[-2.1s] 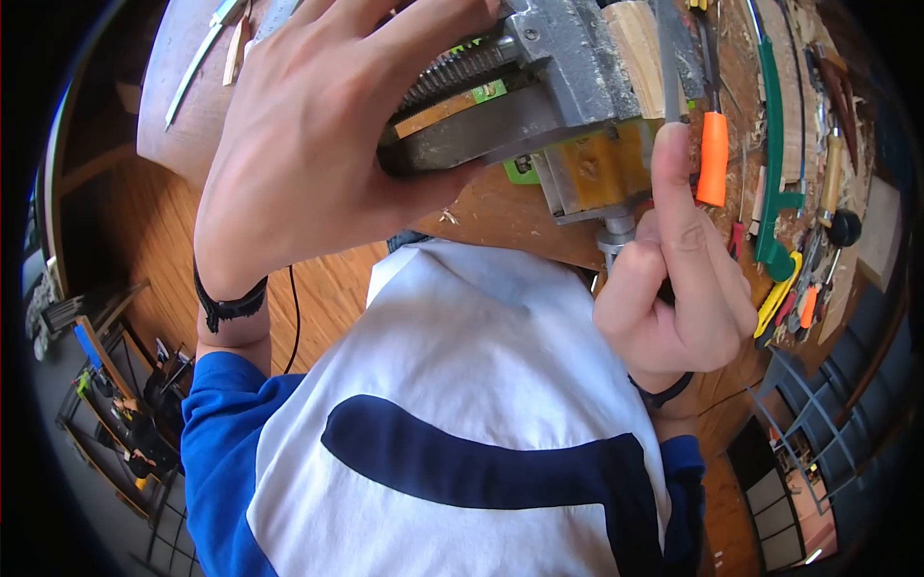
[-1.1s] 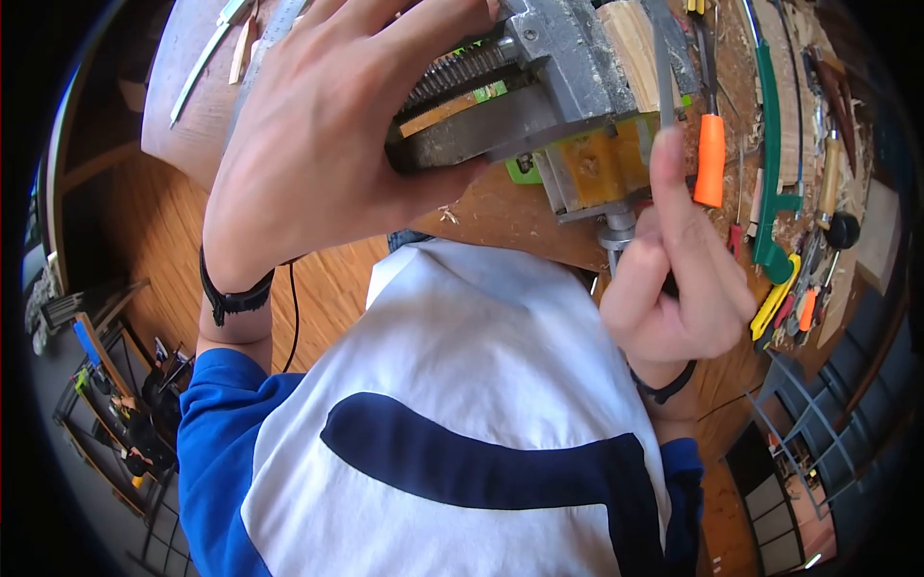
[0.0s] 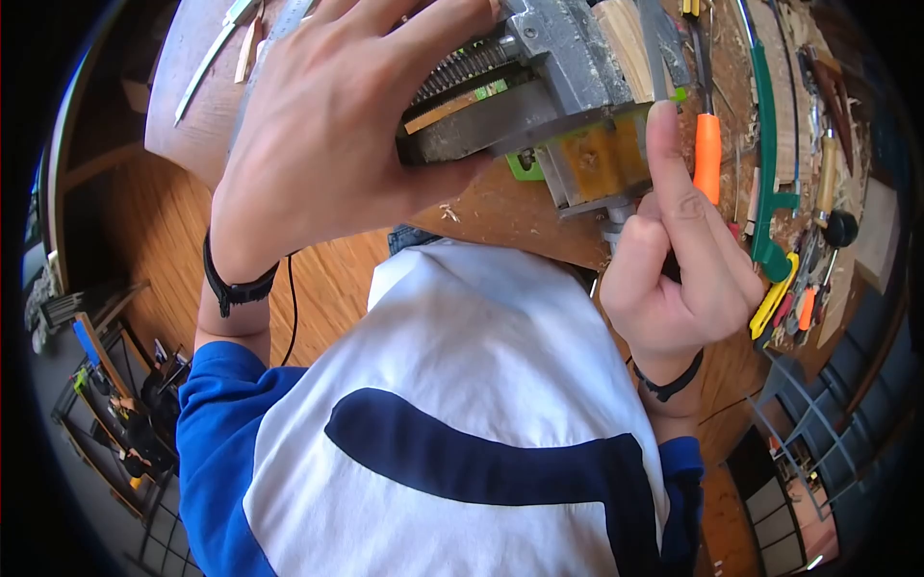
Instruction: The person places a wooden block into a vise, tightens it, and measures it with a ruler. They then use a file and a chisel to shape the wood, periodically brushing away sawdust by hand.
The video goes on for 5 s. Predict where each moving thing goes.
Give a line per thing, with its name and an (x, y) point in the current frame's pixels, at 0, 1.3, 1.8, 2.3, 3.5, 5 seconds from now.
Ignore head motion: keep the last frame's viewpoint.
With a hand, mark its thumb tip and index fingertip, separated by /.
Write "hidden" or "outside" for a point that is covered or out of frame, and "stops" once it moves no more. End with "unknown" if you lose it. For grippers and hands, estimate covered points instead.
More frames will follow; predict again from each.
small grey metal file: (657, 72) (670, 128) (671, 130) (671, 134) (730, 130) (659, 106)
left hand: (469, 133)/(486, 7) (455, 126)/(479, 9) (450, 145)/(482, 13) (463, 141)/(484, 7) (457, 134)/(502, 18) (455, 133)/(504, 14)
right hand: (678, 215)/(664, 113) (679, 269)/(661, 163) (681, 274)/(660, 169) (678, 269)/(664, 162) (687, 251)/(705, 171) (652, 237)/(666, 141)

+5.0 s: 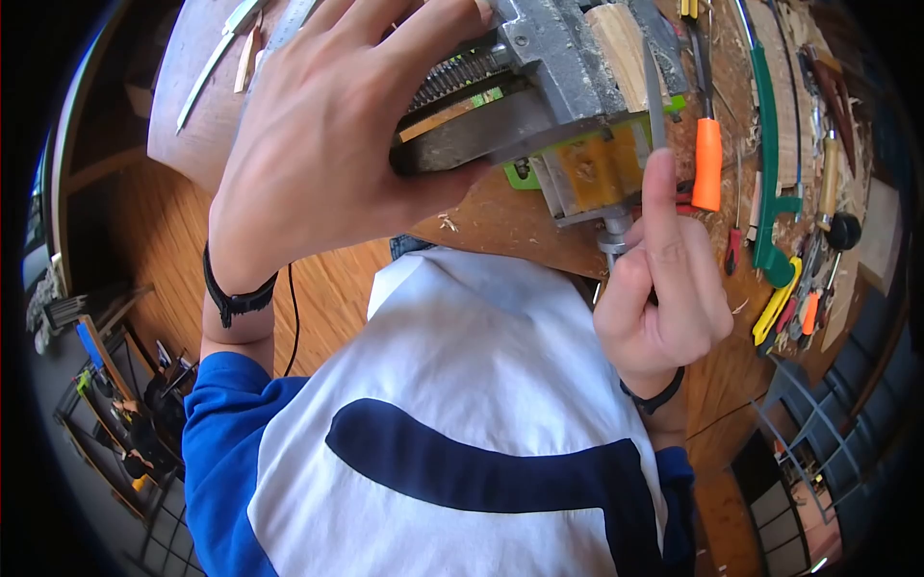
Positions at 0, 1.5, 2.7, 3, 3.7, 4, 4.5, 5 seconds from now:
small grey metal file: (655, 113) (659, 99) (654, 89) (657, 142) (653, 75) (661, 130) (658, 114) (656, 120)
left hand: (449, 143)/(494, 22) (464, 138)/(478, 5) (448, 149)/(492, 23) (447, 145)/(492, 21) (445, 146)/(495, 18) (449, 154)/(481, 3) (438, 148)/(490, 22) (437, 148)/(488, 26)
right hand: (649, 247)/(662, 149) (659, 235)/(659, 130) (660, 228)/(657, 123) (652, 256)/(660, 161) (663, 224)/(657, 116) (662, 256)/(663, 161) (657, 246)/(660, 146) (654, 249)/(655, 150)

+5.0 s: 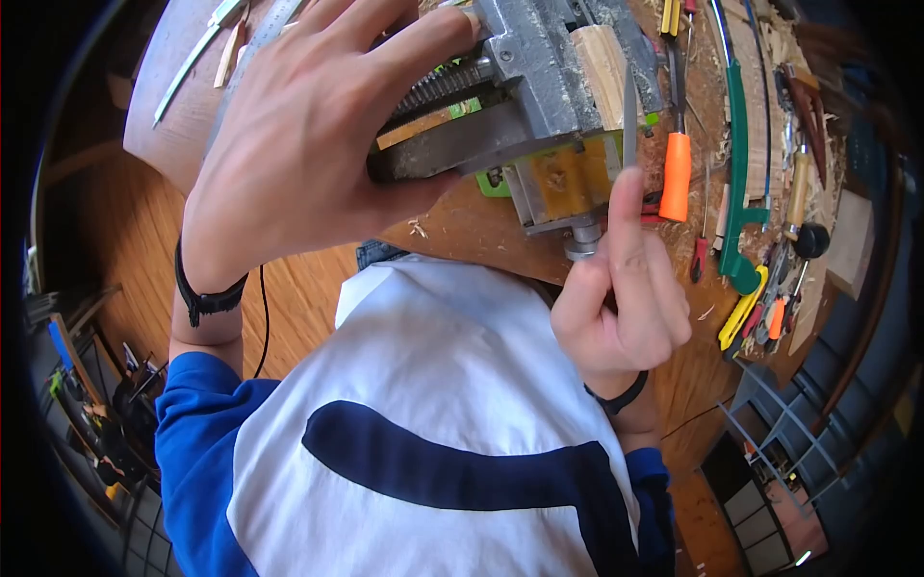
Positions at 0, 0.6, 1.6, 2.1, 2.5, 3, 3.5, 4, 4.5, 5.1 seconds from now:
small grey metal file: (630, 134) (630, 144) (632, 135) (634, 128) (635, 133) (635, 121) (635, 112) (636, 102) (637, 105) (641, 135)
left hand: (415, 155)/(475, 37) (413, 159)/(473, 38) (420, 156)/(478, 33) (426, 168)/(473, 26) (427, 172)/(468, 22) (428, 166)/(471, 20) (428, 162)/(470, 23) (440, 151)/(470, 21) (430, 160)/(468, 22) (435, 123)/(464, 10)
right hand: (623, 257)/(628, 163) (625, 265)/(632, 168) (619, 250)/(631, 157) (618, 247)/(631, 155) (611, 246)/(626, 158) (626, 250)/(631, 155) (639, 262)/(632, 155) (643, 254)/(638, 145) (647, 265)/(640, 154) (643, 279)/(638, 175)

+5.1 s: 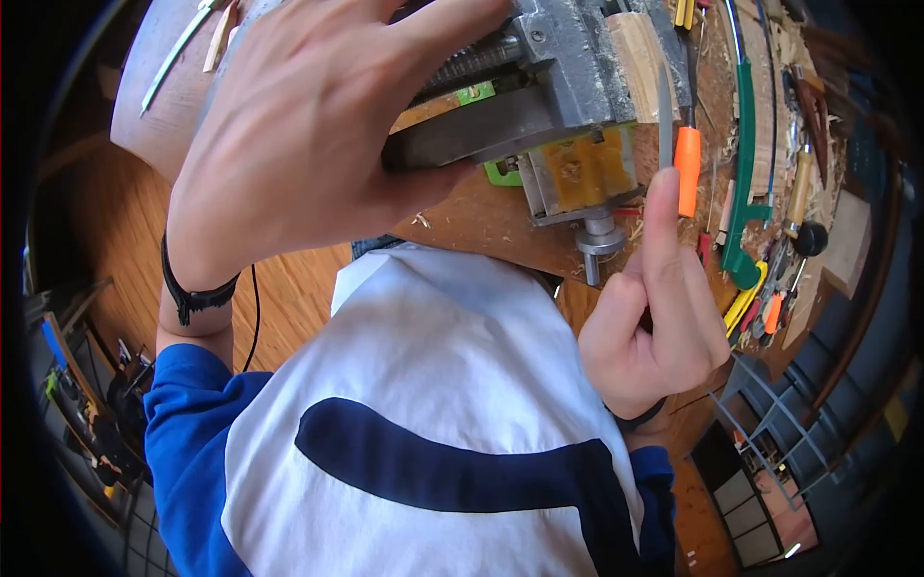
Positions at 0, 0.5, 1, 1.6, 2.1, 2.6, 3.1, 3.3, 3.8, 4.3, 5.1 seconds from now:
small grey metal file: (666, 133) (660, 160) (663, 78) (667, 123) (666, 132) (663, 81) (666, 116) (662, 87) (664, 79) (664, 102) (655, 135)
left hand: (444, 107)/outside (432, 146)/(477, 8) (455, 140)/outside (453, 136)/outside (438, 144)/outside (445, 148)/(496, 3) (443, 146)/(493, 4) (449, 144)/(504, 7) (447, 146)/outside (436, 148)/(489, 1) (448, 141)/(480, 7)
right hand: (658, 278)/(662, 174) (639, 278)/(652, 189) (660, 235)/(664, 119) (662, 270)/(664, 162) (655, 274)/(660, 171) (662, 246)/(663, 128) (660, 268)/(658, 160) (665, 250)/(663, 134) (659, 244)/(662, 130) (646, 239)/(657, 138) (637, 245)/(647, 159)

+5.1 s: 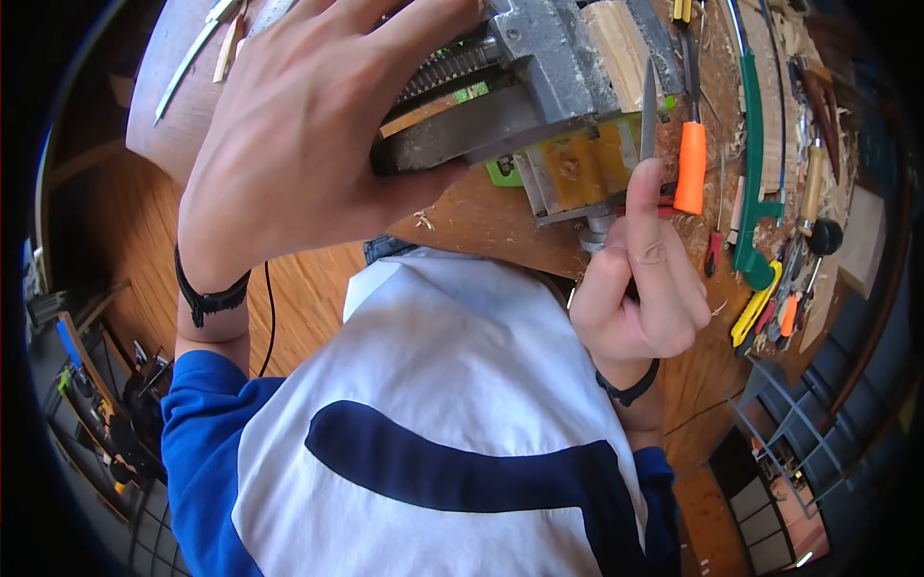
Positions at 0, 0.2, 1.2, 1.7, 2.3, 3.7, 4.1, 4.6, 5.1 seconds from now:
small grey metal file: (648, 127) (648, 82) (640, 91) (640, 122) (643, 88) (644, 131) (646, 124) (643, 79) (647, 101)
left hand: (439, 143)/(458, 10) (438, 133)/(454, 11) (426, 149)/(479, 10) (424, 150)/(476, 15) (439, 144)/(487, 14) (438, 146)/(474, 21) (434, 145)/(479, 18) (437, 142)/(489, 16) (428, 141)/(487, 20)
right hand: (637, 243)/(640, 152) (644, 220)/(646, 120) (642, 230)/(648, 130) (637, 243)/(648, 151) (644, 229)/(648, 119) (652, 260)/(651, 164) (655, 263)/(648, 162) (663, 247)/(652, 134) (660, 247)/(651, 140)

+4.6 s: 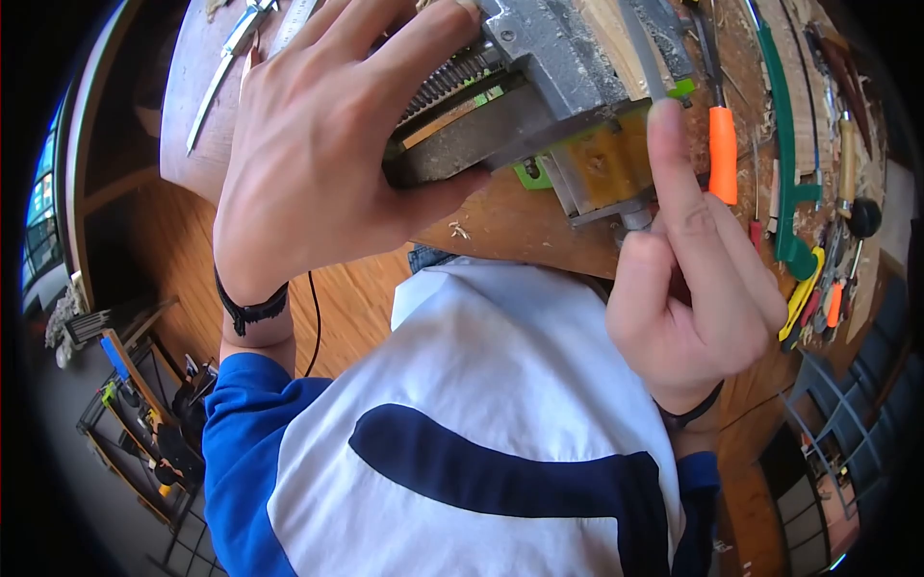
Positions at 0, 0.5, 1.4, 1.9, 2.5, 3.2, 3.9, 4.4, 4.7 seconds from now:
small grey metal file: (650, 69) (658, 92) (675, 114) (666, 68) (681, 122) (678, 148) (761, 119) (678, 120) (726, 122)
left hand: (455, 157)/(482, 26) (446, 157)/(480, 31) (458, 137)/(481, 24) (451, 129)/(467, 29) (459, 144)/(474, 27) (448, 150)/(475, 20) (451, 154)/(471, 24) stops
right hand: (691, 245)/(665, 127) (688, 246)/(665, 134) (692, 266)/(666, 141) (692, 240)/(668, 109) (676, 268)/(663, 158) (690, 272)/(693, 171) (741, 246)/(748, 159) (707, 244)/(703, 156) (726, 247)/(721, 154)

